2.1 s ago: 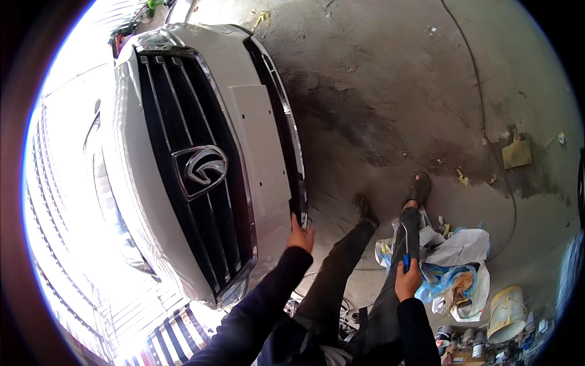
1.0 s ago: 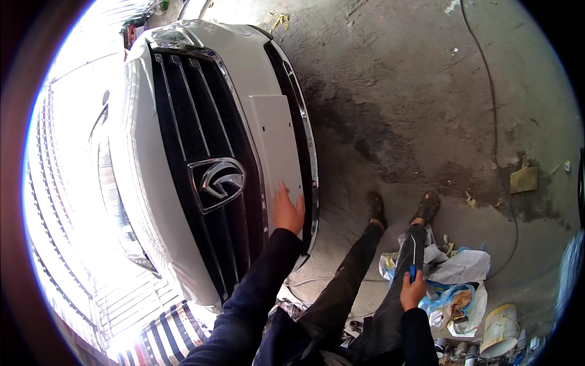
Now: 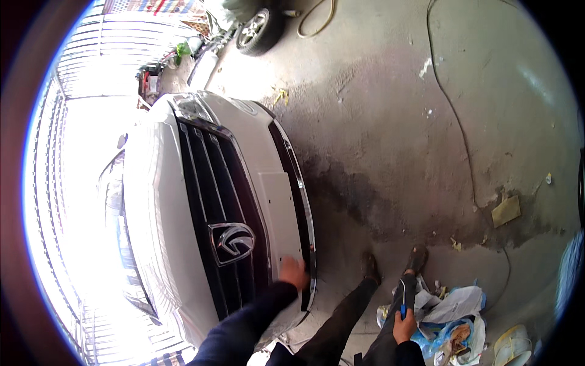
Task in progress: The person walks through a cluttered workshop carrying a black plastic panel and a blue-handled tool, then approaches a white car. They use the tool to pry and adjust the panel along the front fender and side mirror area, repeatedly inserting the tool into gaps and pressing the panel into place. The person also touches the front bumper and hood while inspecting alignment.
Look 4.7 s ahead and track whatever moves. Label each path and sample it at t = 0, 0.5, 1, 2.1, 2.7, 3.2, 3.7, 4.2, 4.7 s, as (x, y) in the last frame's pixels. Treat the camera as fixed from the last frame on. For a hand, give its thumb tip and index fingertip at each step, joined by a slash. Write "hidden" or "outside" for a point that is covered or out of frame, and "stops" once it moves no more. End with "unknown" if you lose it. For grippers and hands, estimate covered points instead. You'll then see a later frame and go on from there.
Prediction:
blue-handled metal pry tool: (403, 303) (416, 305) (415, 285) (353, 87) (301, 67) (312, 59) (325, 31) (316, 29) (293, 32)
left hand: (306, 275)/(298, 260) (345, 335)/(339, 318) (355, 330)/(354, 314) (255, 101)/(243, 99) (249, 100)/(241, 95) (263, 89)/(262, 91) (294, 67)/(296, 73) (288, 58)/(291, 65) (276, 57)/(277, 64)
right hand: (398, 311)/(405, 312) (411, 312)/(415, 317) (410, 296)/(417, 299) (350, 93)/(355, 95) (297, 70)/(300, 69) (310, 61)/(314, 59) (324, 32)/(328, 31) (313, 30)/(321, 33) (291, 33)/(296, 34)

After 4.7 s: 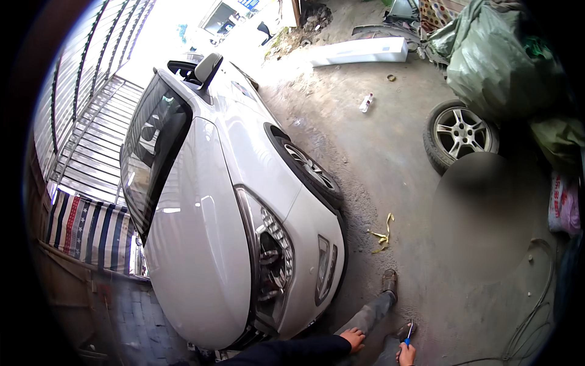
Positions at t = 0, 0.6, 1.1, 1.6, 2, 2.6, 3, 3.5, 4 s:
blue-handled metal pry tool: (408, 339) (424, 262) (441, 198) (399, 146) (376, 129) (379, 132) (392, 137) (400, 158) (416, 178)
left hand: (363, 346)/(364, 336) (383, 236)/(381, 217) (375, 130)/(367, 116) (336, 71)/(330, 59) (257, 105)/(248, 96) (321, 155)/(330, 152) (346, 172)/(346, 192) (373, 198)/(371, 216) (394, 234)/(392, 245)
right hand: (403, 341)/(400, 346) (421, 267)/(420, 274) (436, 201)/(437, 211) (396, 147)/(398, 157) (373, 130)/(376, 138) (378, 135)/(380, 137) (392, 138)/(397, 142) (401, 158)/(408, 163) (418, 181)/(426, 186)

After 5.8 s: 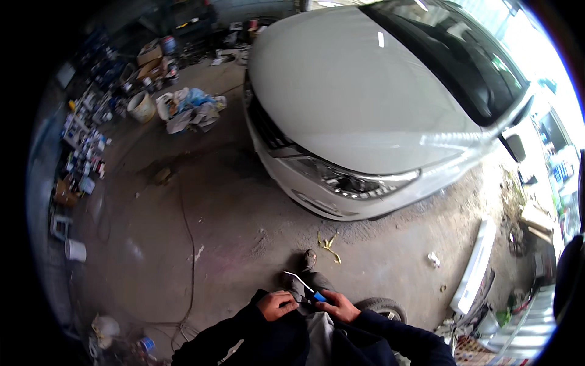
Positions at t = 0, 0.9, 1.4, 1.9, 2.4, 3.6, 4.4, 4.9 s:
blue-handled metal pry tool: (313, 291) (252, 208) (203, 179) (206, 154) (206, 119) (213, 84) (193, 89) (197, 84)
left hand: (297, 307)/(292, 307) (250, 220)/(246, 227) (198, 179)/(200, 187) (180, 176)/(178, 182) (178, 172)/(178, 176) (178, 100)/(177, 106) (167, 103)/(166, 106) (168, 100)/(167, 103)
right hand: (317, 307)/(317, 303) (256, 219)/(262, 216) (208, 188)/(213, 186) (203, 155)/(210, 161) (204, 120)/(210, 125) (210, 83)/(217, 86) (191, 89)/(197, 90) (194, 83)/(200, 85)

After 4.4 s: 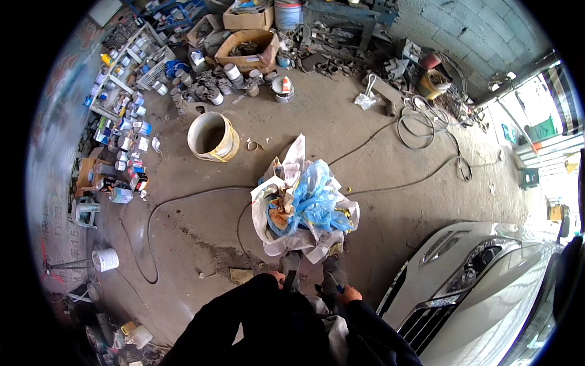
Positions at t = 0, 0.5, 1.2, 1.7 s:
blue-handled metal pry tool: (338, 286) (348, 283) (358, 264) (366, 260)
left hand: (286, 289)/(281, 282) (288, 286)/(284, 279) (286, 248)/(282, 243) (292, 241)/(288, 238)
right hand: (336, 293)/(344, 292) (345, 290)/(352, 288) (356, 267)/(354, 271) (361, 262)/(360, 267)

